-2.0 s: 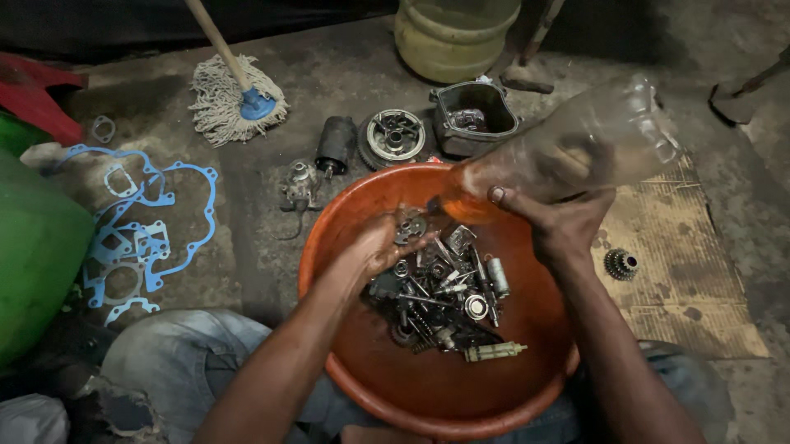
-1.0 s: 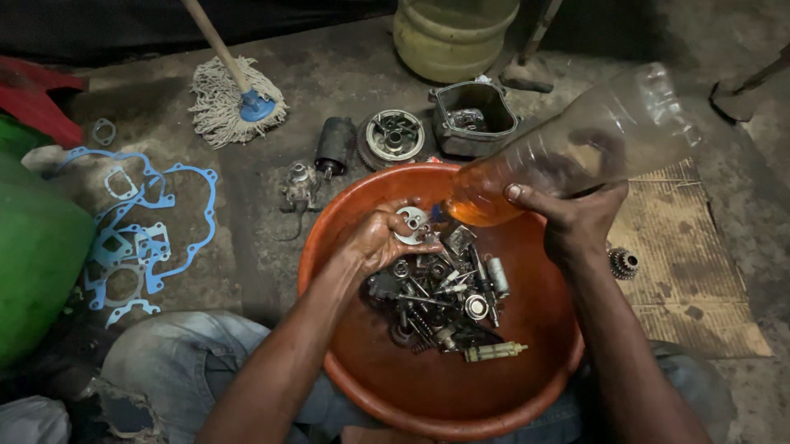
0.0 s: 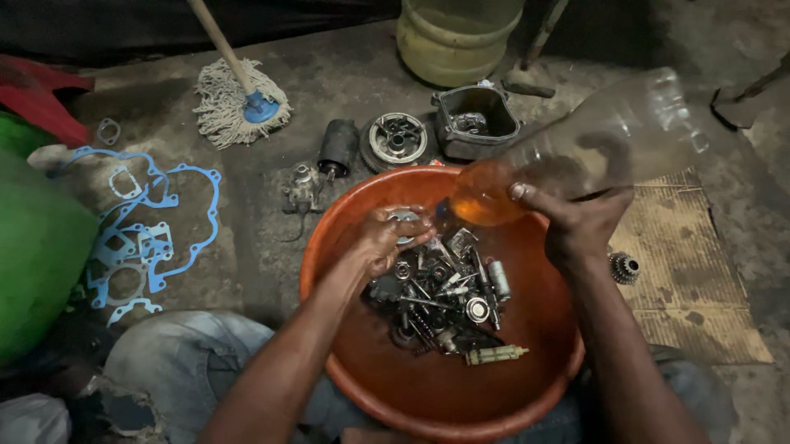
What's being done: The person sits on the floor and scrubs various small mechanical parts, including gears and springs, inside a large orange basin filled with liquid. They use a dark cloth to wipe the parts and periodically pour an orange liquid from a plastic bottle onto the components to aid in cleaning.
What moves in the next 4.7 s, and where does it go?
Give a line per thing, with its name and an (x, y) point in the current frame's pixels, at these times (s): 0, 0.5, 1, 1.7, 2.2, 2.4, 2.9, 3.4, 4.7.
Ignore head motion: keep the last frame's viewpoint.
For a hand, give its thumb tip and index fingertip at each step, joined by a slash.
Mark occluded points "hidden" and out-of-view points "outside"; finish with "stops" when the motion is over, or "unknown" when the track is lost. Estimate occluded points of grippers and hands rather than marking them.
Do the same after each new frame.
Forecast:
round silver slotted metal part: (404, 224) (413, 238) (419, 229) (413, 236) (413, 234) (418, 233) (419, 230) (413, 225) (416, 222)
left hand: (418, 221)/(424, 210) (426, 220)/(428, 222) (412, 219)/(429, 224) (418, 216)/(428, 221) (406, 206)/(429, 222) (419, 207)/(438, 222) (418, 211)/(435, 211) (420, 213)/(430, 202) (431, 238)/(427, 204)

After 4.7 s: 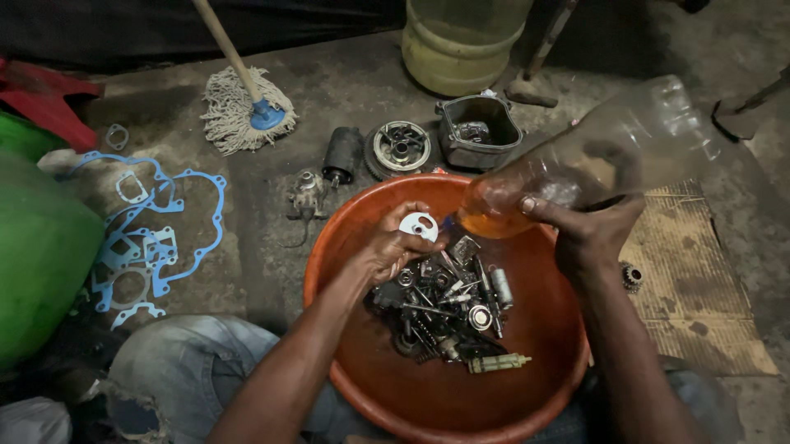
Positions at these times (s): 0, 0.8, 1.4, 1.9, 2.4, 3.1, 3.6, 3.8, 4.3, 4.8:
clear plastic bottle with blue cap: (583, 158) (579, 162) (576, 157) (565, 160) (572, 155) stops
left hand: (434, 244)/(430, 210) (411, 213)/(437, 215) (392, 195)/(405, 202) (401, 196)/(432, 208) (403, 198)/(439, 218) (419, 217)/(433, 219) (406, 209)/(412, 215) (405, 210)/(414, 218) (412, 209)/(424, 218) (419, 215)/(432, 223)
right hand: (526, 201)/(586, 147) (519, 200)/(582, 149) (516, 208)/(577, 157) (503, 207)/(566, 150) (515, 200)/(581, 150) (517, 193)/(581, 147) (513, 200)/(568, 156) (511, 198)/(568, 153) (508, 199)/(574, 153) (515, 204)/(571, 158)

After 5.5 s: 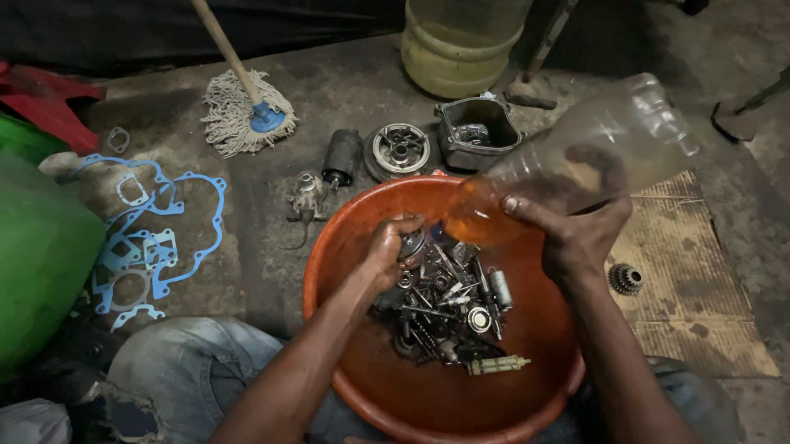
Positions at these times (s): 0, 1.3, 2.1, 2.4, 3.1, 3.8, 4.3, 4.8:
clear plastic bottle with blue cap: (570, 160) (582, 159) (620, 174) (693, 166) (779, 203) outside (704, 183) (561, 162)
round silver slotted metal part: (412, 242) (433, 236) (426, 228) (428, 217) (622, 229) (627, 265) stops
left hand: (419, 218)/(423, 221) (434, 248)/(437, 221) (405, 242)/(416, 207) (412, 234)/(412, 202) (630, 215)/(616, 198) (634, 235)/(633, 242) (487, 244)/(494, 239) (461, 265)/(461, 254)
right hand: (513, 203)/(568, 158) (521, 201)/(584, 153) (653, 167)/(617, 170) (732, 169)/(685, 155) outside/(779, 199) outside/(770, 204) (722, 169)/(682, 175) (629, 205)/(605, 212)

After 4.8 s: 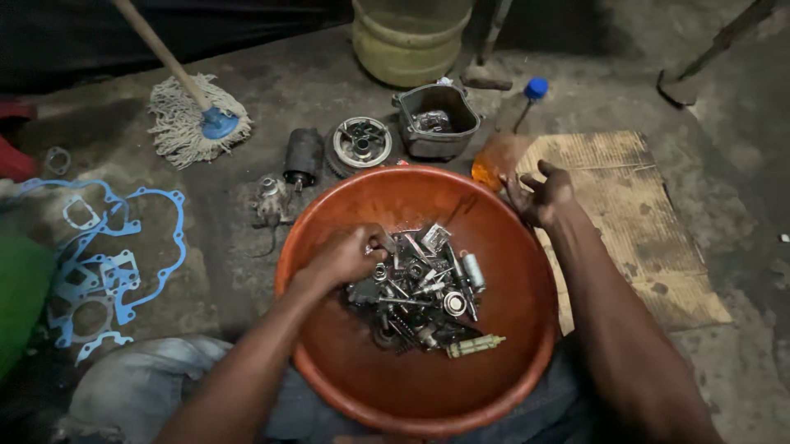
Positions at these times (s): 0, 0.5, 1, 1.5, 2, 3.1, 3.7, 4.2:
dark cloth: hidden (409, 225) (376, 219) (385, 229) (389, 243) (424, 254) (392, 230) (411, 221)
cream cylindrical part: (475, 345) (475, 345) (475, 345) (475, 345) (475, 345) (444, 361) (354, 377) (354, 377)
silver metal cylinder: (473, 270) (473, 270) (473, 270) (473, 270) hidden (456, 303) (435, 331) (435, 331)
left hand: (383, 255)/(383, 243) (362, 262)/(369, 245) (334, 278)/(328, 273) (335, 268)/(334, 263) (375, 288)/(372, 267) (319, 234)/(336, 235) (328, 231)/(341, 236) (325, 227)/(339, 227)
right hand: (540, 165)/(521, 174) (403, 239)/(402, 215) (376, 233)/(366, 218) (383, 243)/(375, 221) (385, 248)/(383, 228) (421, 266)/(402, 233) (400, 245)/(398, 246) (410, 227)/(422, 218)

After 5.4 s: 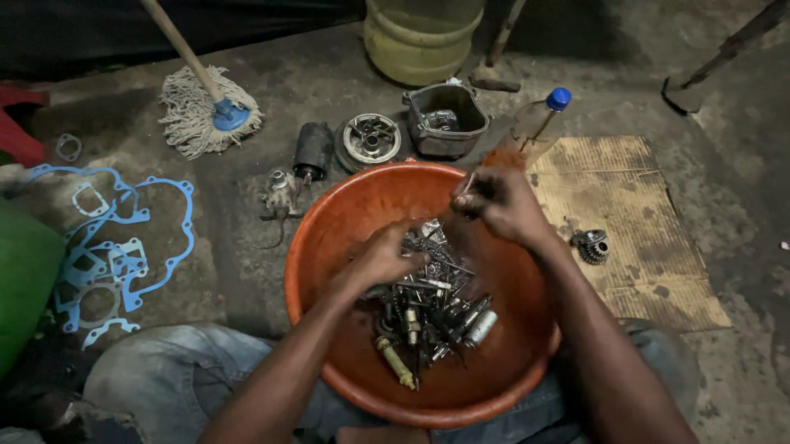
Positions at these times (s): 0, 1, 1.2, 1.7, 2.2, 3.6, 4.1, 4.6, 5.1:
dark cloth: (476, 195) (469, 215) (457, 224) (451, 221) (461, 210) (455, 219) (451, 219) (448, 222) (449, 233)
small curved metal piece: (467, 185) (476, 183) (461, 194) (424, 222) (428, 210) (424, 221) (432, 225) (432, 227) (419, 226)
left hand: (424, 259)/(420, 222) (413, 214)/(421, 221) (417, 244)/(415, 244) (410, 242)/(417, 207) (401, 223)/(405, 211) (411, 225)/(414, 211) (415, 233)/(418, 220) (412, 232)/(417, 223) (396, 243)/(413, 230)
right hand: (461, 201)/(459, 197) (463, 223)/(476, 179) (450, 244)/(441, 188) (438, 230)/(438, 231) (441, 222)/(435, 203) (435, 239)/(442, 226) (430, 238)/(433, 222) (435, 239)/(431, 220) (435, 230)/(433, 234)

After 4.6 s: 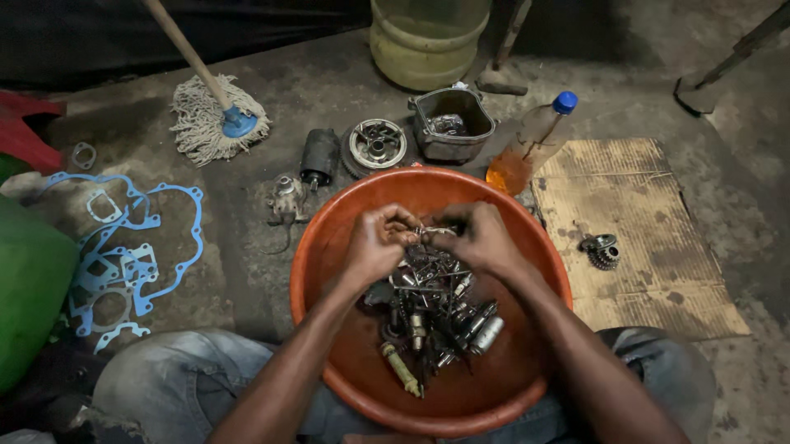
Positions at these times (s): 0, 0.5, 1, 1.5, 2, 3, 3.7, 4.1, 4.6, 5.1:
small curved metal piece: (433, 231) (421, 230) (418, 229) (420, 228) (428, 222) (416, 228) stops
left hand: (414, 237)/(418, 228) (398, 248)/(415, 234) (395, 258)/(407, 215) (408, 235)/(412, 223) (408, 229)/(415, 218) (390, 234)/(407, 216) (402, 227)/(404, 215) (405, 233)/(412, 224) stops
right hand: (436, 243)/(432, 224) (437, 233)/(435, 238) (431, 223)/(434, 244) (434, 221)/(422, 216) (441, 228)/(440, 230) (434, 225)/(434, 219) (427, 229)/(428, 219) (438, 227)/(426, 218) (428, 233)/(415, 221) (441, 228)/(422, 220)

